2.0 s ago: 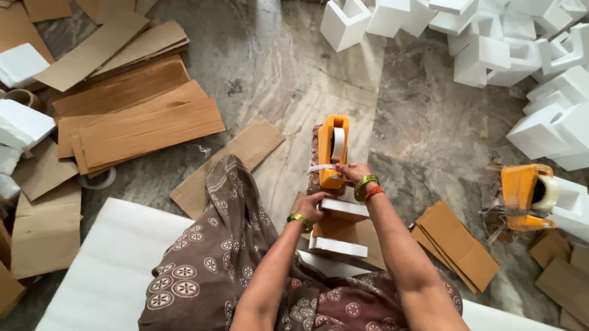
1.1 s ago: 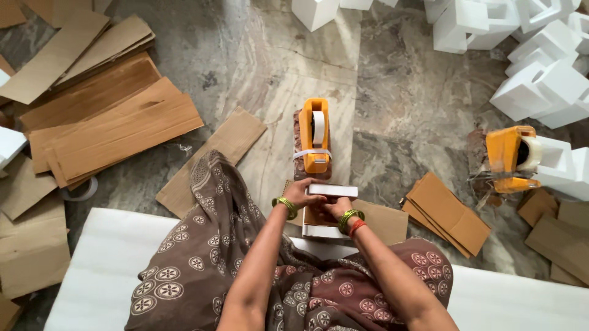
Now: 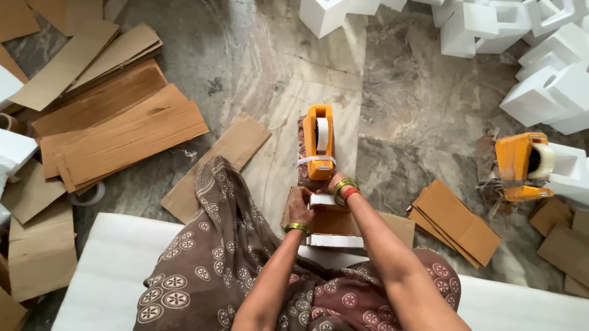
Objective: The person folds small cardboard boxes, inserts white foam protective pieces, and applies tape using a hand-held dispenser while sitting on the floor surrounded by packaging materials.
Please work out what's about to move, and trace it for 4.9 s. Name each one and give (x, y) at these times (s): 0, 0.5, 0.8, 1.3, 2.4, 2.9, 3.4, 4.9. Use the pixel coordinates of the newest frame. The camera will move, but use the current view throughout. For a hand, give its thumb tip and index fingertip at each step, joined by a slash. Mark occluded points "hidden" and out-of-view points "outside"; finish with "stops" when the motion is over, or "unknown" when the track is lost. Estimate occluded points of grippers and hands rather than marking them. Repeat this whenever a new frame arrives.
left hand: (313, 205)/(309, 193) (319, 208)/(316, 193) (317, 210)/(318, 196) (320, 199)/(320, 187) (325, 201)/(325, 187) (320, 205)/(323, 191) (319, 207)/(317, 195) (238, 161)/(234, 158)
right hand: (317, 193)/(331, 181) (345, 209)/(340, 193) (369, 232)/(362, 208) (323, 156)/(326, 160) (334, 206)/(335, 203) (334, 172)/(337, 174) (323, 174)/(327, 180) (305, 163)/(287, 134)

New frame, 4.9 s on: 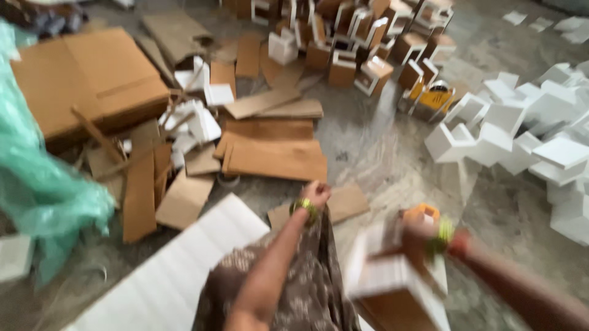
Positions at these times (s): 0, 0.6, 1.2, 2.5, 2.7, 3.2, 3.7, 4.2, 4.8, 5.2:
stack of long brown cardboard strips: (273, 157) (273, 157) (273, 157) (279, 158) (278, 162) (314, 215) (420, 316) (469, 325) (465, 289) (445, 284)
left hand: (331, 191)/(328, 188) (344, 197)/(342, 191) (195, 255)/(188, 241) (190, 251)/(179, 244) (194, 251)/(183, 243) (203, 256)/(193, 243) (299, 215)/(304, 208) (436, 315)/(431, 265) (398, 313)/(405, 269) outside/(412, 290)
right hand: (393, 209)/(390, 183) (401, 252)/(381, 223) (321, 220)/(300, 192) (280, 157)/(274, 142) (280, 167)/(277, 150) (349, 206)/(340, 197) (463, 326)/(456, 312) outside outside outside

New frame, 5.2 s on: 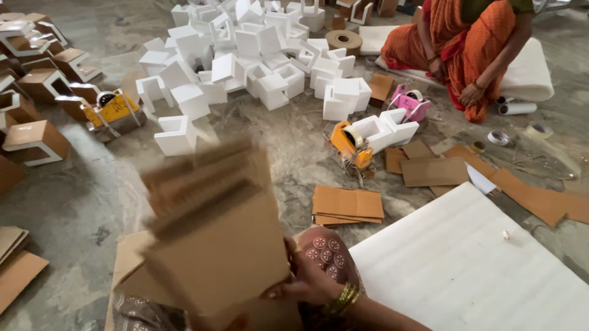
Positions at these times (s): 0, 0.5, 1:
stack of long brown cardboard strips: (219, 241) (243, 259) (242, 286)
left hand: (261, 287)/(232, 258) (265, 306)/(212, 287) (250, 315)/(187, 298)
right hand: (274, 296)/(276, 229) (277, 307)/(280, 258) outside/(279, 278)

